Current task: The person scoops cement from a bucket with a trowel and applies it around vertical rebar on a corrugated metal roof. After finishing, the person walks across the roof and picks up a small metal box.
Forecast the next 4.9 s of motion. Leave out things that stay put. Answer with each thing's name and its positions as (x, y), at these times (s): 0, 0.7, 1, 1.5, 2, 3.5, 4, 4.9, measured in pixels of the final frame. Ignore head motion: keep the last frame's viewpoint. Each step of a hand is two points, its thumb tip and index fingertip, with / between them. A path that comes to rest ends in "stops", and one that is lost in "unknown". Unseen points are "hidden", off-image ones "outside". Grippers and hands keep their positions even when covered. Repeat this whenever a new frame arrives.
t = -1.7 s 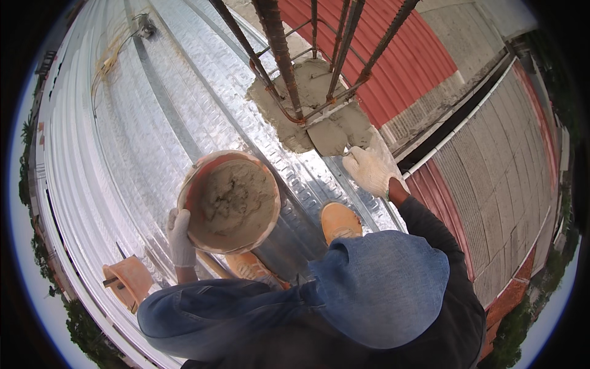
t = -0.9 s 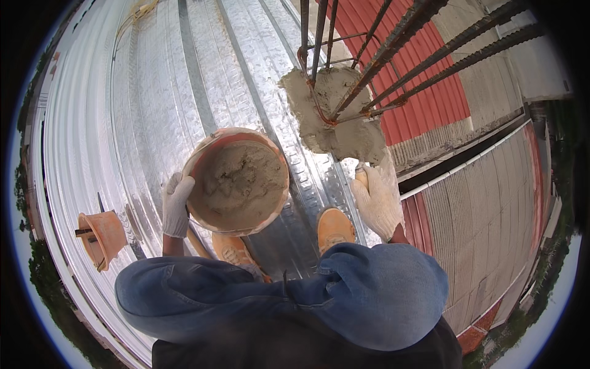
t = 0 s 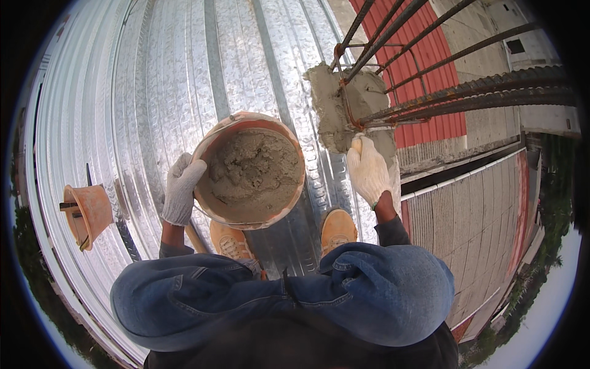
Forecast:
pointed cement trowel: (356, 120) (352, 115) (356, 114) (352, 111) (355, 114) (367, 157) (361, 161) (380, 168)
left hand: (200, 162)/(200, 166) (199, 163)/(199, 166) (199, 163)/(198, 166) (194, 162)/(192, 168) (192, 160)/(194, 163) stops
right hand: (357, 146)/(364, 138) (355, 144)/(362, 139) (354, 143)/(360, 138) (347, 143)/(355, 138) (349, 172)/(358, 159) (374, 179)/(375, 183) (371, 191)/(373, 193) (381, 190)/(377, 191)

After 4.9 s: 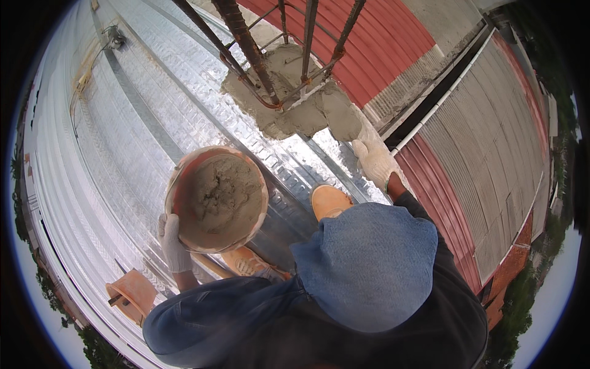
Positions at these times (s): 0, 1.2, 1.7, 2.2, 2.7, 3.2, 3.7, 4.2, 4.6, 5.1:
orange bucket of cement: (217, 199) (208, 201) (204, 198) (207, 201) (209, 202) (215, 197) (218, 198) stops
pointed cement trowel: (345, 125) (358, 132) (371, 150) (370, 138) (352, 95) (355, 100) (341, 126) (350, 133) (368, 70) (309, 69)
left hand: (173, 215)/(175, 216) (170, 217)/(171, 206) (165, 197)/(166, 203) (171, 200)/(171, 204) (170, 200)/(169, 204) (175, 196)/(175, 204) stops
right hand: (356, 145)/(357, 147) (377, 153)/(377, 153) (391, 174)/(389, 173) (384, 163)/(378, 162) (364, 127)/(370, 122) (362, 129)/(359, 137) (355, 155)/(356, 160) (362, 164)/(368, 165) (391, 88)/(398, 85) (345, 62)/(351, 55)

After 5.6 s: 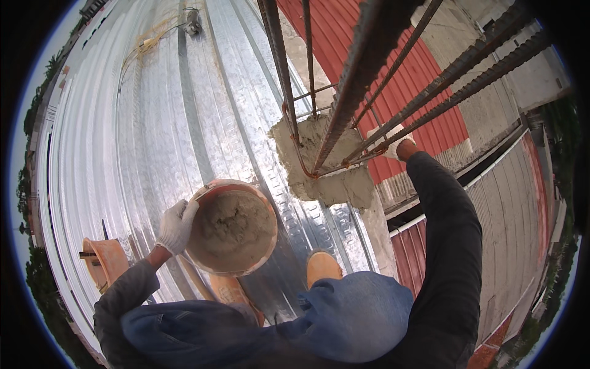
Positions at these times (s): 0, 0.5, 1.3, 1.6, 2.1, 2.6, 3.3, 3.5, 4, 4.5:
pointed cement trowel: (347, 143) (347, 142) (341, 141) (365, 139) (380, 203) (341, 143) (337, 137) (330, 139) stops
right hand: (370, 144)/(378, 143) (370, 148)/(375, 146) (373, 150)/(376, 146) (389, 147)/(402, 147) (386, 237)/(392, 232) (354, 173)/(361, 166) (350, 162)/(353, 161) (350, 167)/(354, 165) (351, 164)/(362, 168) (348, 165)/(355, 165)

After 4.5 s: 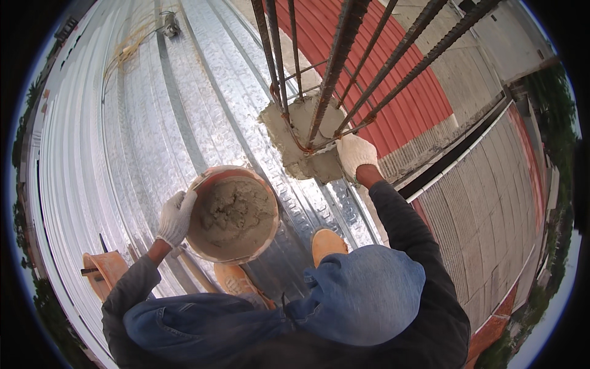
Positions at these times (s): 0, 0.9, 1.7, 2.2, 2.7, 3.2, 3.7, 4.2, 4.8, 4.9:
orange bucket of cement: (231, 215) (230, 215) (224, 216) (224, 217) (224, 214) (226, 216) (222, 214) stops
pointed cement trowel: (317, 122) (322, 121) (380, 155) (370, 148) (355, 156) (361, 165) (337, 176) (333, 175) (321, 196) (324, 200)
left hand: (191, 192)/(188, 208) (190, 192)/(187, 207) (185, 192)/(185, 204) (184, 194)/(183, 207) (186, 190)/(183, 203) (186, 191)/(185, 204) (183, 190)/(182, 204) (182, 190)/(184, 197) stops
right hand: (339, 142)/(345, 142) (344, 143)/(347, 142) (395, 176)/(389, 181) (383, 166)/(388, 168) (361, 176)/(369, 174) (374, 189)/(381, 187) (352, 203)/(358, 200) (353, 198)/(358, 201) (349, 220)/(350, 227) (350, 220)/(349, 224)

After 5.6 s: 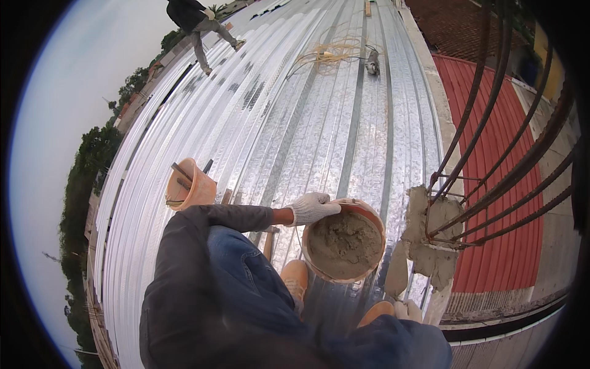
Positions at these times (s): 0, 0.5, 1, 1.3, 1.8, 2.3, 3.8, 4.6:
orange bucket of cement: (344, 241) (343, 254) (345, 252) (346, 251) (350, 253) (333, 220) (347, 209) (349, 208)
pointed cement trowel: (397, 274) (376, 265) (354, 256) (342, 267) (343, 267) (364, 239) (400, 219) (400, 217)
left hand: (340, 209)/(327, 214) (346, 227)/(332, 225) (354, 218)/(340, 224) (356, 219)/(343, 223) (363, 223)/(348, 227) (312, 186)/(307, 196) (325, 192)/(320, 196) (328, 190)/(325, 191)
right hand: (398, 304)/(399, 306) (386, 303)/(398, 295) (373, 288)/(376, 280) (361, 293)/(369, 288) (352, 290)/(359, 291) (371, 275)/(369, 283) (385, 249)/(388, 252) (382, 249)/(389, 248)

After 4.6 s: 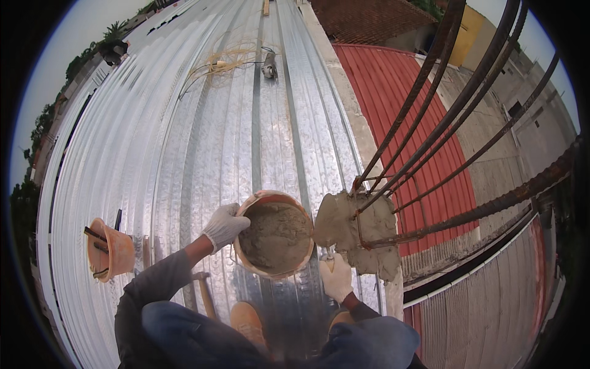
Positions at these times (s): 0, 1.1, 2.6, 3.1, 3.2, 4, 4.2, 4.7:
orange bucket of cement: (274, 234) (272, 237) (282, 244) (275, 236) (272, 237) (271, 244) (275, 241) (276, 240)
pointed cement trowel: (330, 225) (320, 229) (312, 228) (292, 229) (291, 231) (302, 233) (302, 233) (283, 233)
left hand: (247, 222)/(243, 222) (248, 224)/(243, 223) (266, 228)/(262, 227) (256, 218)/(255, 216) (258, 220)/(256, 218) (257, 229)/(257, 229) (259, 227)/(260, 221) (257, 230)/(256, 232)
right hand: (321, 262)/(327, 258) (318, 267)/(322, 263) (332, 248)/(336, 244) (315, 258)/(325, 251) (316, 256)/(327, 250) (319, 255)/(331, 241) (320, 260)/(334, 246) (306, 251)/(313, 232)

